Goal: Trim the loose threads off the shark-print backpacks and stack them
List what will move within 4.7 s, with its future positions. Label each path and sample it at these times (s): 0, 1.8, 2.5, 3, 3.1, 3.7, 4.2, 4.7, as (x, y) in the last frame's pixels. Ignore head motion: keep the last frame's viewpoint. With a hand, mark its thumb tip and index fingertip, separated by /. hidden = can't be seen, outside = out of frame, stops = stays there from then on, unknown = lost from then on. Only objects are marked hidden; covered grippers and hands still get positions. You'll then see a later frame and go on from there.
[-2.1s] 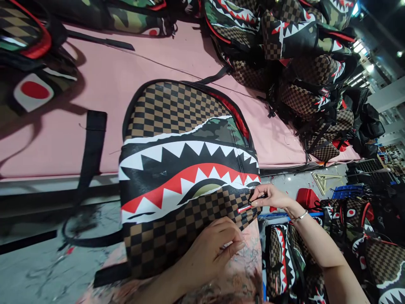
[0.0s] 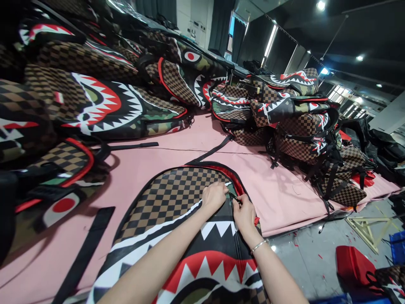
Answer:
shark-print checkered backpack: (187, 245) (240, 252) (240, 248) (245, 250) (244, 248) (243, 246) (243, 247) (242, 250)
black thread snips with red handle: (237, 201) outside outside outside outside outside outside outside
right hand: (236, 200)/(236, 199) outside outside outside outside outside outside outside

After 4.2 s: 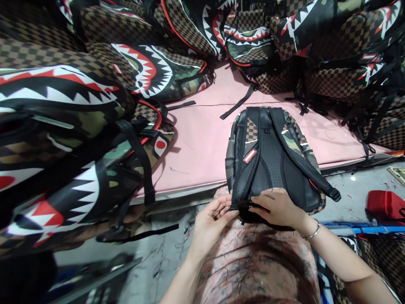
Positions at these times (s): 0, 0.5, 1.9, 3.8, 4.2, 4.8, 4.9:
shark-print checkered backpack: (273, 162) (273, 163) (271, 167) (274, 166) (272, 172) (273, 170) (273, 169)
black thread snips with red handle: (253, 204) (257, 201) (229, 188) (221, 168) (232, 191) (237, 227) (236, 226)
left hand: (238, 211)/(235, 197) (232, 209)/(230, 196) (219, 198)/(221, 194) unknown
right hand: (252, 210)/(251, 203) (253, 205)/(253, 202) (231, 188)/(230, 188) (224, 172)/(223, 172) (228, 195)/(233, 192) (233, 233)/(231, 227) (236, 230)/(233, 227)

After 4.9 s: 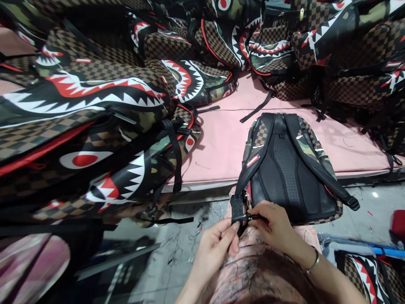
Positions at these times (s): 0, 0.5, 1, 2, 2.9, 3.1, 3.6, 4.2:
black thread snips with red handle: (252, 217) (258, 210) (258, 198) (274, 199) (249, 182) (255, 183) (249, 187) (245, 192)
left hand: (241, 223)/(239, 243) (235, 229)/(239, 240) (240, 230)/(239, 224) (201, 216)/(212, 237) (222, 175)/(222, 177) (234, 178)/(233, 179) (236, 189)/(238, 187) (232, 189)/(235, 189)
right hand: (251, 221)/(249, 217) (254, 215)/(254, 206) (247, 203)/(249, 204) (273, 200)/(269, 196) (238, 181)/(238, 182) (242, 185)/(245, 184) (242, 189)/(242, 187) (239, 192)/(238, 191)

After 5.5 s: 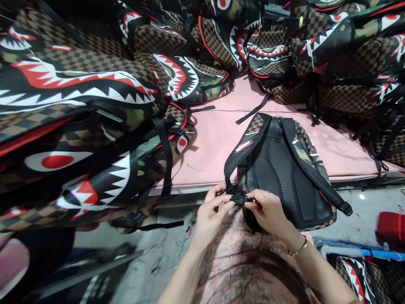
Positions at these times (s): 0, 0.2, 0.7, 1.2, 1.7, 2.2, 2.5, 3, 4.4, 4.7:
black thread snips with red handle: (251, 201) (249, 199) (250, 199) (252, 202) (251, 205) (254, 201) (248, 203) (246, 202) (261, 165) (260, 163)
left hand: (234, 202)/(236, 200) (234, 202)/(236, 201) (235, 202)/(236, 200) (233, 200)/(232, 199) (234, 200)/(233, 199) (234, 198)/(231, 200) (232, 195)/(231, 196) (231, 196)/(231, 195) (219, 211)/(224, 208) (223, 207)/(219, 193)
right hand: (247, 201)/(246, 202) (248, 200)/(246, 203) (247, 199)/(246, 203) (252, 205)/(250, 204) (248, 207)/(246, 205) (255, 205)/(253, 202) (250, 209)/(249, 202) (248, 206)/(248, 199) (255, 162)/(257, 165) (248, 163)/(253, 170)

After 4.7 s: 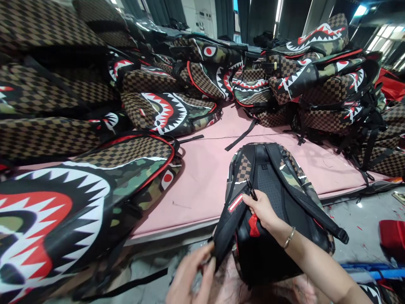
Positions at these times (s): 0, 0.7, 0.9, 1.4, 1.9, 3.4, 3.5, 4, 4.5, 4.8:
shark-print checkered backpack: (273, 209) (266, 210) (266, 211) (264, 211) (257, 216) (244, 219) stops
black thread snips with red handle: (252, 193) (253, 219) (251, 216) (251, 214) (249, 200) (229, 207) (229, 208) (239, 188) (230, 196) (226, 206)
left hand: (215, 254)/(210, 237) (236, 227)/(236, 214) (237, 227)/(237, 214) (235, 227)/(235, 215) (228, 234)/(228, 218) (219, 233)/(226, 223) (220, 233)/(227, 222) (209, 233)/(218, 217) (210, 233)/(220, 215) (216, 233)/(225, 211)
right hand: (240, 196)/(246, 202) (252, 224)/(252, 223) (249, 220)/(249, 222) (248, 218)/(249, 220) (246, 206)/(248, 203) (226, 217)/(230, 211) (225, 218)/(229, 212) (237, 193)/(235, 189) (231, 200)/(229, 196) (227, 209)/(225, 205)

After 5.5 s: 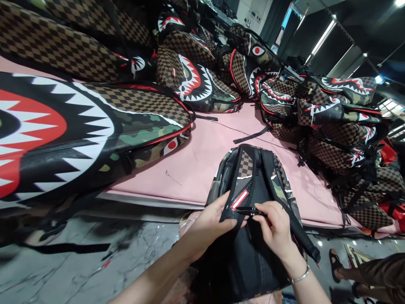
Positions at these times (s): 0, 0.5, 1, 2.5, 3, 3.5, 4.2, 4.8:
shark-print checkered backpack: (250, 221) (257, 223) (259, 224) (256, 210) (256, 211) (257, 209) (258, 213) (255, 210)
black thread snips with red handle: (252, 211) (255, 217) (261, 220) (321, 255) (282, 265) (283, 272) (277, 267) (257, 295)
left hand: (247, 222)/(249, 196) (253, 222)/(249, 194) (258, 223)/(255, 198) unknown
right hand: (258, 217)/(254, 209) (260, 226)/(258, 215) (267, 228)/(264, 220) (315, 262)/(310, 250) (263, 270)/(266, 255) (274, 267)/(264, 272) (280, 268)/(277, 263) (254, 281)/(256, 279)

